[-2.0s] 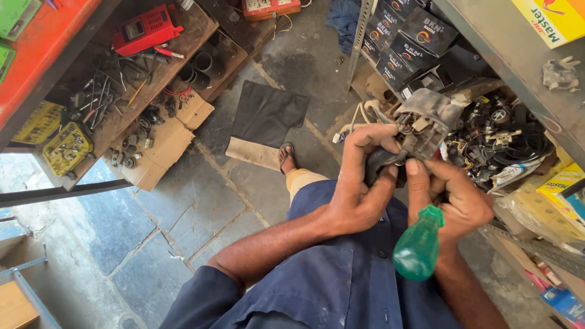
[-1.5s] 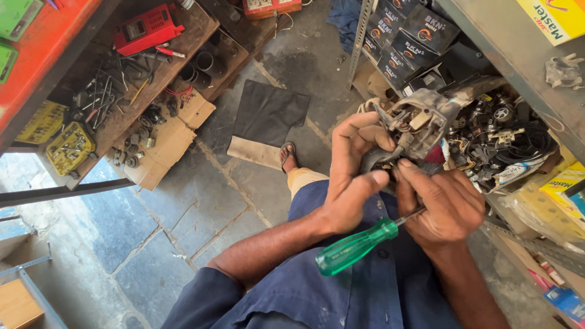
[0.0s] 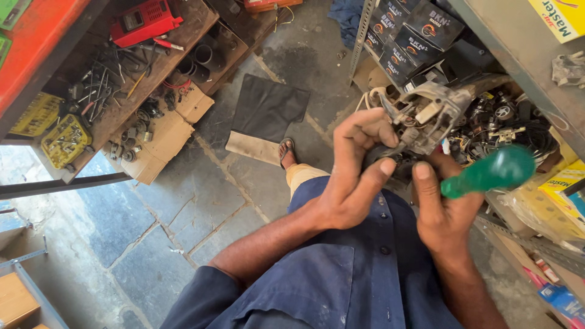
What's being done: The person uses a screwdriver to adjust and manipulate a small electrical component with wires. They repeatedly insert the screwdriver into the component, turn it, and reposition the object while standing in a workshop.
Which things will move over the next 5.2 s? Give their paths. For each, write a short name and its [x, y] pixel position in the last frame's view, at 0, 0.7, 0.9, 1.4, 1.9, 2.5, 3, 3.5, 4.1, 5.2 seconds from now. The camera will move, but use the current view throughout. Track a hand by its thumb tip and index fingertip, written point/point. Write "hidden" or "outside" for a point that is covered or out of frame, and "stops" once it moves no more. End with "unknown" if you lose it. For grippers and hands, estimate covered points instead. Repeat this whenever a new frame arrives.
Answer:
green-handled screwdriver: [452, 187] [442, 179] [462, 181] [451, 175] [447, 164] [449, 169] [440, 180] [521, 205] [500, 211] [467, 196]
grey handlebar switch assembly with wires: [416, 139] [411, 139] [413, 142] [414, 138] [417, 139] [418, 140] [416, 140] [346, 132] [336, 133] [332, 128]
left hand: [389, 164]/[376, 116] [392, 159]/[389, 145] [402, 164]/[401, 146] [402, 157]/[397, 135] [389, 173]/[402, 131] [388, 169]/[405, 136] [397, 166]/[399, 148] [352, 135]/[367, 149] [365, 151]/[384, 140] [357, 150]/[367, 138]
right hand: [422, 164]/[414, 167] [417, 168]/[419, 170] [437, 165]/[428, 160] [426, 169]/[428, 154] [421, 157]/[429, 151] [421, 160]/[428, 153] [413, 166]/[427, 161] [504, 211]/[495, 163] [487, 216]/[481, 169] [448, 199]/[448, 164]

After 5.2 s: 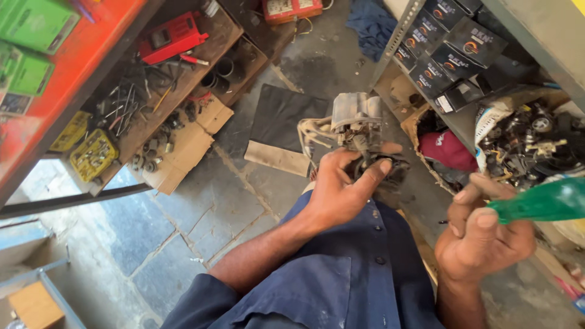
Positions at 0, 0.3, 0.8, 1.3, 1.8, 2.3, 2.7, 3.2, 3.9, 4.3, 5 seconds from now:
green-handled screwdriver: [503, 210] [470, 212] outside outside outside [436, 138] [378, 146] [384, 125] [367, 135] [376, 140] [463, 135]
grey handlebar switch assembly with wires: [362, 142] [353, 138] [364, 131] [385, 130] [380, 121] [339, 113] [323, 116] [328, 110] [328, 115] [329, 115] [343, 123]
left hand: [388, 163]/[396, 151] [381, 160]/[388, 148] [384, 155]/[390, 146] [412, 146]/[414, 136] [414, 136]/[412, 123] [364, 126]/[365, 112] [344, 132]/[345, 119] [344, 130]/[335, 128] [341, 137]/[337, 129] [341, 132]/[338, 126] [360, 142]/[357, 148]
right hand: [485, 213]/[481, 178] [448, 203]/[459, 189] outside outside outside [394, 119]/[395, 109] [359, 130]/[358, 120] [381, 119]/[373, 108] [375, 134]/[361, 121] [370, 139]/[350, 119] [576, 147]/[530, 141]

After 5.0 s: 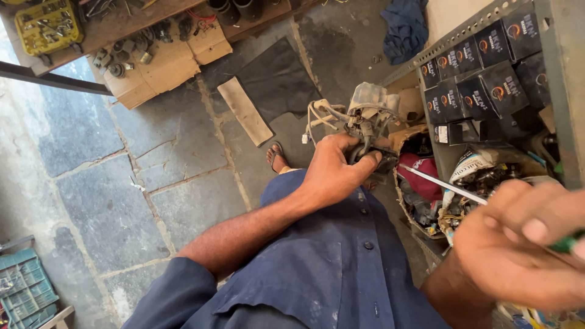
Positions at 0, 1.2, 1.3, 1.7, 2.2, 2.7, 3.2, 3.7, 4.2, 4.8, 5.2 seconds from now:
green-handled screwdriver: [484, 202] [474, 188] [473, 186] [467, 184] [474, 178] [469, 195] [483, 180] [475, 181] [478, 186] [476, 161] [467, 175]
left hand: [376, 155]/[368, 158] [375, 159]/[373, 159] [375, 159]/[378, 156] [371, 155]/[372, 146] [365, 152]/[372, 139] [369, 153]/[366, 150] [377, 151]/[378, 140] [375, 151]/[378, 140] [377, 151]/[379, 144] [376, 153]/[371, 158] [376, 152]/[373, 155]
right hand: outside/[545, 240] outside/[534, 206] outside/[534, 204] [566, 219]/[517, 195] [434, 158]/[457, 155] [410, 162]/[428, 164] [433, 150]/[442, 140] [421, 152]/[433, 146] [437, 165]/[436, 141] [429, 151]/[432, 136] [405, 155]/[439, 154]

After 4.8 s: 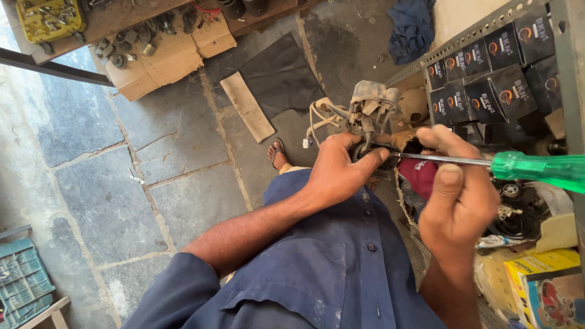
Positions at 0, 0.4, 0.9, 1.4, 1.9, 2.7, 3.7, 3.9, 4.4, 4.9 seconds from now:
green-handled screwdriver: [488, 163] [477, 177] [474, 180] [478, 190] [472, 190] [478, 193] [462, 83] [403, 101] [373, 159] [370, 155]
grey handlebar switch assembly with wires: [369, 123] [368, 125] [368, 128] [369, 126] [366, 126] [371, 124] [290, 100] [282, 96] [294, 85] [298, 85]
left hand: [383, 153]/[378, 159] [384, 153]/[379, 156] [382, 155]/[383, 149] [382, 156]/[382, 151] [375, 152]/[382, 138] [377, 150]/[378, 146] [310, 104]/[317, 105] [322, 110]/[308, 98] [318, 108]/[302, 96] [313, 109]/[301, 93]
right hand: [441, 152]/[444, 137] [415, 156]/[449, 155] [414, 155]/[437, 157] [426, 161]/[441, 157] [421, 158]/[434, 151] [419, 157]/[430, 152] [481, 115]/[437, 80] [410, 137]/[393, 115] [386, 180]/[379, 153] [381, 178]/[371, 150]

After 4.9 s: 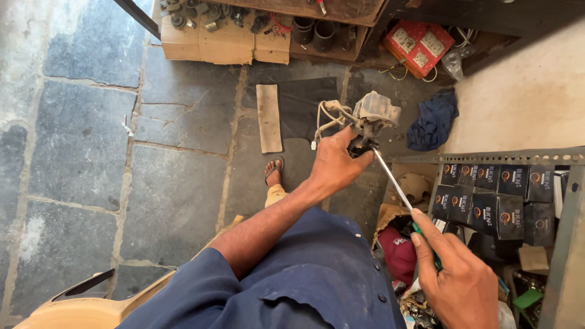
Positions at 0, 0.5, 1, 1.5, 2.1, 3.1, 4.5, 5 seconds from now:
green-handled screwdriver: [412, 213] [418, 212] [423, 216] [416, 224] [416, 227] [420, 235] [373, 190] [374, 180]
grey handlebar switch assembly with wires: [368, 126] [372, 131] [380, 139] [380, 143] [387, 156] [368, 163] [377, 111] [382, 104]
left hand: [372, 152]/[366, 134] [370, 154]/[368, 131] [369, 160]/[365, 143] [367, 163]/[361, 149] [371, 171]/[372, 154] [361, 175]/[366, 151] [354, 78]/[385, 79] [351, 69]/[382, 71]
right hand: [414, 238]/[416, 210] [429, 239]/[418, 210] [427, 236]/[443, 229] [424, 239]/[424, 230] [430, 256]/[415, 224] [419, 259]/[422, 239] [369, 218]/[375, 190] [370, 213]/[377, 185]

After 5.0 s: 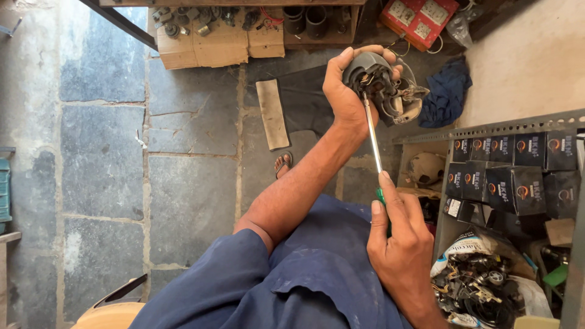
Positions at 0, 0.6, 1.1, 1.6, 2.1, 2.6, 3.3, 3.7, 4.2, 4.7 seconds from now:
green-handled screwdriver: [379, 169] [385, 171] [394, 179] [390, 182] [388, 191] [387, 198] [407, 206] [394, 209] [393, 211] [400, 211]
grey handlebar switch assembly with wires: [384, 87] [396, 91] [401, 103] [407, 104] [410, 104] [389, 104] [402, 118] [400, 121] [403, 122] [414, 136]
left hand: [348, 52]/[381, 51] [371, 57]/[403, 64] [385, 70]/[414, 76] [385, 69]/[416, 76] [387, 66]/[419, 74] [361, 65]/[391, 69] [367, 79]/[400, 85] [363, 78]/[403, 94] [365, 81]/[406, 96] [393, 93]/[423, 107]
right hand: [377, 204]/[382, 174] [381, 206]/[389, 176] [389, 211]/[392, 183] [382, 209]/[394, 187] [392, 212]/[393, 186] [404, 220]/[382, 200] [399, 242]/[413, 218] [391, 245]/[401, 217] [391, 248]/[402, 219] [393, 239]/[402, 215]

